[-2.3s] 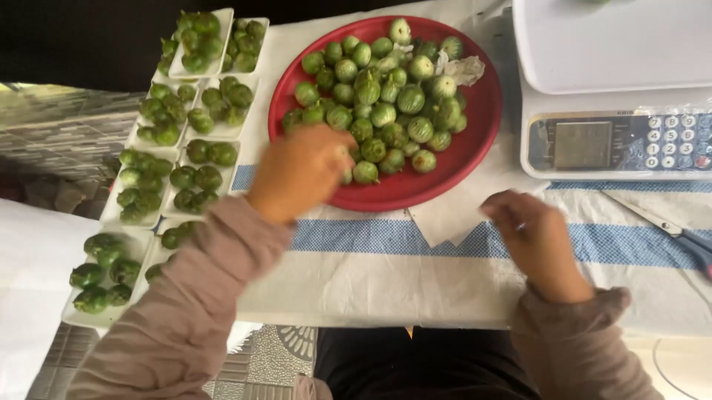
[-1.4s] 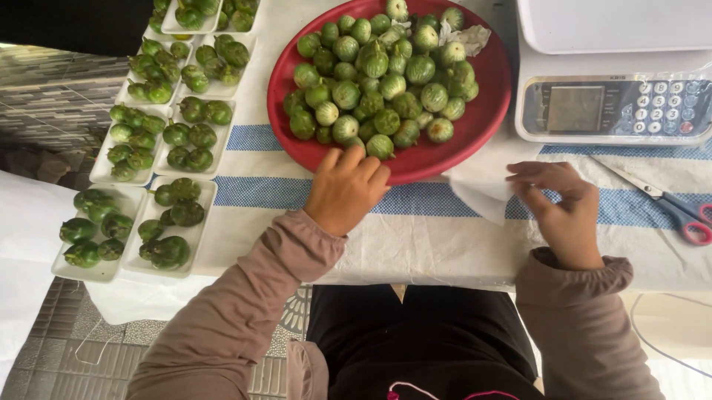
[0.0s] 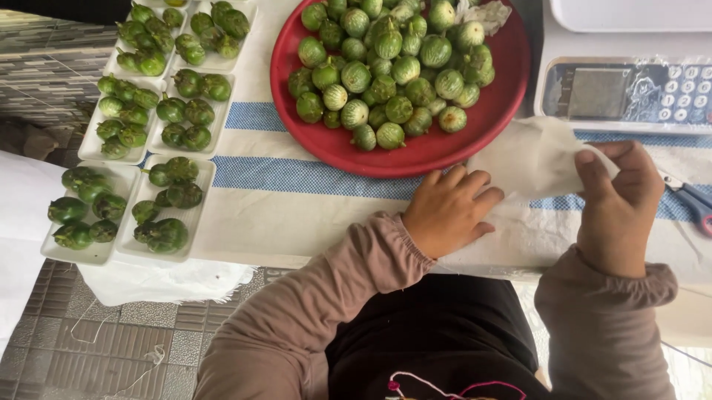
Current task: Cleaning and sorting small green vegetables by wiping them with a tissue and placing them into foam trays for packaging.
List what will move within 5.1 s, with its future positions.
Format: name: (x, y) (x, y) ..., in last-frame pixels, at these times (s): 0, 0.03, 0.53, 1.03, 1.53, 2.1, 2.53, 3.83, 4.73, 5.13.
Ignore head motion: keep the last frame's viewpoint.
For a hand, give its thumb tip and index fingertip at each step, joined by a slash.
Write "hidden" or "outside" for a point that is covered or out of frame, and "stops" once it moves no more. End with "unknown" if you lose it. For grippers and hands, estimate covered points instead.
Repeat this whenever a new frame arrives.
white tissue: (536, 159) (533, 158) (634, 183) (619, 154) (439, 168) (611, 52) (502, 65) (468, 98) (476, 107) (472, 111)
small round green eggplant: (390, 136) (390, 136) (390, 136) (390, 136) (390, 136) (390, 136) hidden (451, 78) (433, 82) (436, 86)
left hand: (490, 231)/(497, 195) (488, 224)/(497, 197) (468, 190)/(470, 205) (512, 235)/(534, 207) (412, 162)/(407, 152) (399, 56)/(392, 38) (410, 133)/(402, 102) (449, 104)/(451, 64) (446, 100)/(435, 52) (444, 103)/(442, 62)
right hand: (584, 154)/(587, 161) (581, 155)/(584, 160) outside outside/(694, 195) (411, 186)/(394, 119) (608, 48)/(642, 40) (539, 60)/(532, 88) (466, 84)/(455, 77) (467, 97)/(475, 91) (477, 95)/(486, 91)

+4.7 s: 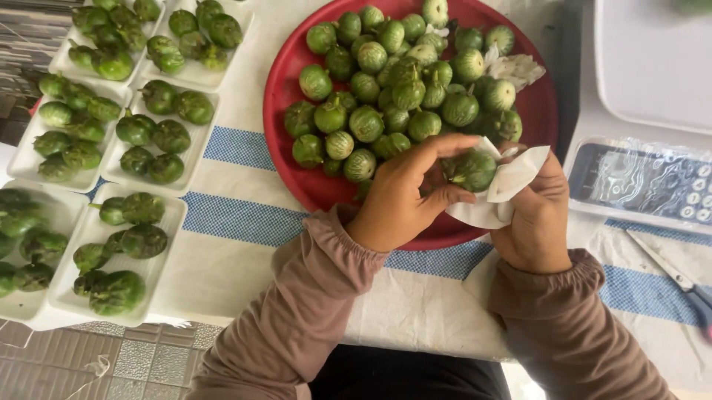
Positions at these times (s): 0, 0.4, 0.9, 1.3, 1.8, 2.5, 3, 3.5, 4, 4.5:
white tissue: (506, 186) (499, 188) (516, 176) (492, 188) (510, 177) (491, 189) (517, 182) (492, 196) (485, 208) (492, 203)
left hand: (484, 191)/(483, 137) (479, 192)/(487, 149) (483, 196)/(483, 150) (478, 200)/(481, 153) (481, 199)/(493, 158) (466, 193)/(482, 162) (479, 204)/(473, 151) (463, 185)/(474, 149) (469, 188)/(479, 154) (465, 191)/(479, 159)
right hand: (497, 171)/(507, 166) (509, 173)/(517, 167) (518, 162)/(518, 157) (497, 178)/(514, 174) (509, 166)/(508, 159) (498, 175)/(509, 169) (505, 173)/(514, 146) (485, 180)/(501, 163) (491, 181)/(508, 184) (497, 176)/(511, 178)

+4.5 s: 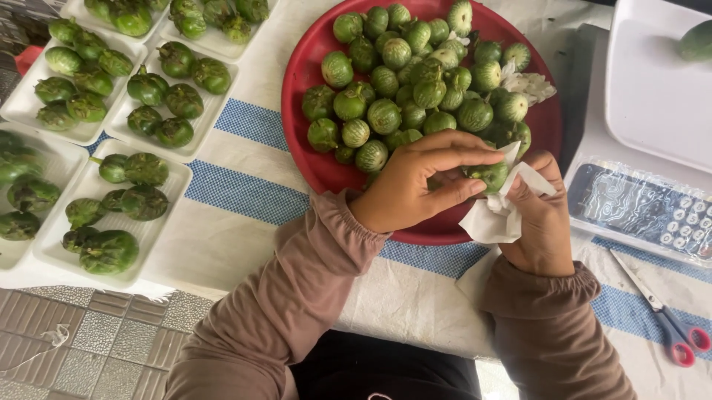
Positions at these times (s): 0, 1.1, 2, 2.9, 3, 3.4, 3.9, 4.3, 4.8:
left hand: (482, 187)/(501, 157) (480, 189)/(499, 162) (488, 185)/(500, 149) (490, 191)/(508, 146) (493, 199)/(500, 146) (489, 201)/(507, 151) (490, 201)/(506, 144) (488, 194)/(499, 144) (489, 186)/(505, 150)

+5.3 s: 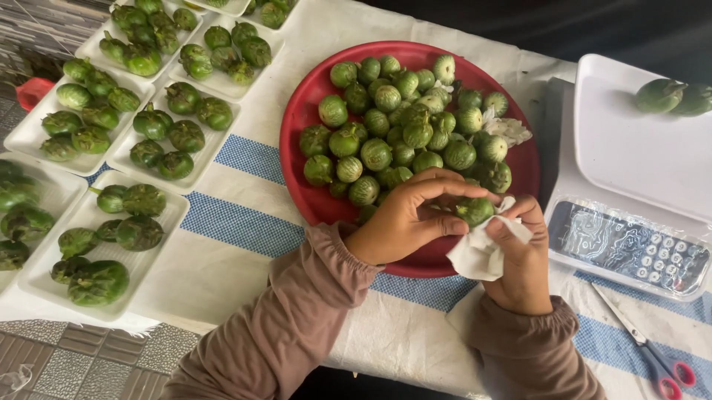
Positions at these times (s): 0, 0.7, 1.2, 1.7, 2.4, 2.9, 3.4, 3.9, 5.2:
white tissue: (484, 247) (489, 244) (481, 239) (469, 243) (476, 246) (482, 245) (471, 246) (476, 244) (471, 262)
small round green eggplant: (475, 211) (478, 214) (468, 205) (464, 207) (471, 205) (471, 214) (461, 210) (473, 206) (473, 178)
left hand: (474, 227)/(484, 187) (473, 223)/(488, 183) (474, 218)/(474, 180) (477, 226)/(463, 192) (476, 222)/(486, 187) (475, 232)/(483, 196) (469, 228)/(479, 196) (472, 220)/(473, 184) (491, 197)/(493, 158)
right hand: (492, 221)/(503, 224) (498, 214)/(509, 219) (491, 212)/(505, 217) (472, 215)/(490, 220) (489, 215)/(496, 218) (492, 217)/(502, 220) (479, 213)/(493, 218) (486, 215)/(499, 220) (466, 233)/(473, 218)

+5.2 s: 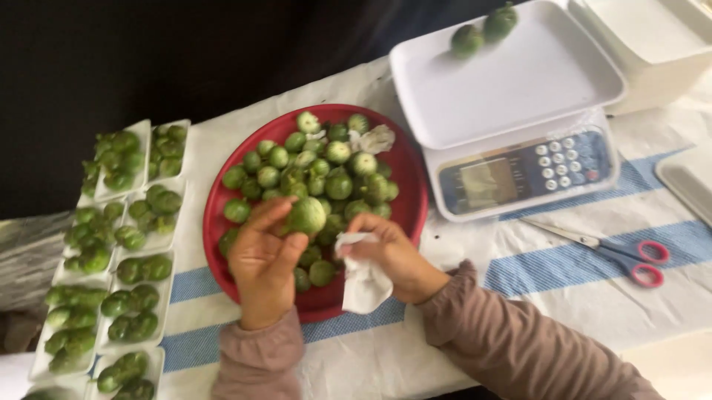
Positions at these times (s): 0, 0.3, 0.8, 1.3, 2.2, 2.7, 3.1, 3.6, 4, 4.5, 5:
white tissue: (362, 276) (369, 341) (365, 333) (376, 333) (342, 250) (351, 245) (334, 255) (350, 252) (361, 230) (304, 234) (328, 249)
small round green eggplant: (306, 217) (405, 131) (478, 109) stops
small round green eggplant: (376, 188) (372, 184) (366, 177) (359, 170) (326, 246) (344, 255) (322, 255) (332, 250) (331, 247) (308, 249) (323, 249)
left hand: (308, 232)/(294, 202) (405, 142)/(417, 116) (407, 152)/(405, 134) (362, 190)/(351, 156) (341, 266)/(309, 228) (346, 278)/(315, 238) (336, 266)/(313, 237) (335, 278)/(304, 234) (328, 269)/(316, 234) (323, 261)/(302, 235) (317, 265)/(296, 239)
right hand: (343, 255)/(342, 240) (331, 349)/(323, 343) (332, 350)/(326, 341) (341, 356)/(336, 349) (324, 255)/(325, 224) (329, 217)/(323, 230) (314, 258)/(299, 230) (337, 228)/(324, 222) (355, 208)/(364, 207) (316, 262)/(299, 238) (332, 248)/(328, 226)

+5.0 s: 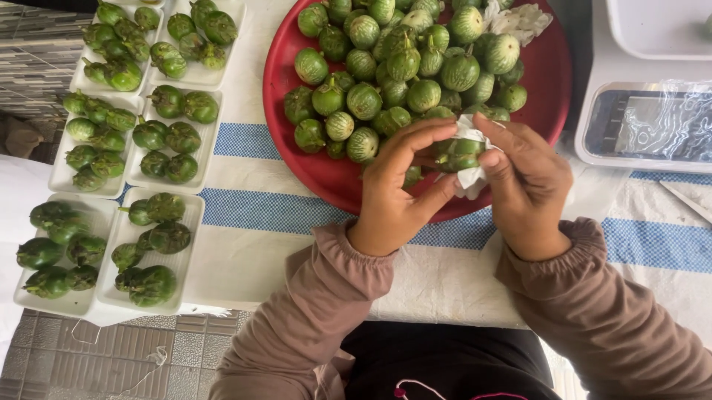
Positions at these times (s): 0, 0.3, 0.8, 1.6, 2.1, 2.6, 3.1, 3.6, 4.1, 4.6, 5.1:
white tissue: (472, 156) (485, 156) (471, 153) (503, 112) (456, 123) (472, 149) (450, 127) (463, 113) (465, 113) (450, 138) (430, 125)
small round green eggplant: (459, 153) (470, 157) (455, 143) (445, 138) (424, 138) (464, 154) (416, 149) (465, 153) (449, 143) (467, 145) (434, 146)
left hand: (458, 172)/(449, 128) (467, 179)/(465, 130) (450, 168)/(443, 112) (441, 163)/(437, 110) (447, 166)/(425, 118) (472, 179)/(453, 123) (443, 161)/(421, 120) (460, 169)/(451, 123) (446, 167)/(426, 115) (462, 172)/(399, 81) (440, 173)/(425, 105)
right hand: (481, 156)/(480, 125) (501, 139)/(487, 126) (484, 149)/(475, 111) (504, 134)/(532, 94) (485, 152)/(475, 148) (494, 125)/(480, 116) (474, 154)/(448, 144) (493, 142)/(472, 114) (475, 146)/(463, 127) (460, 174)/(464, 104) (446, 179)/(462, 129)

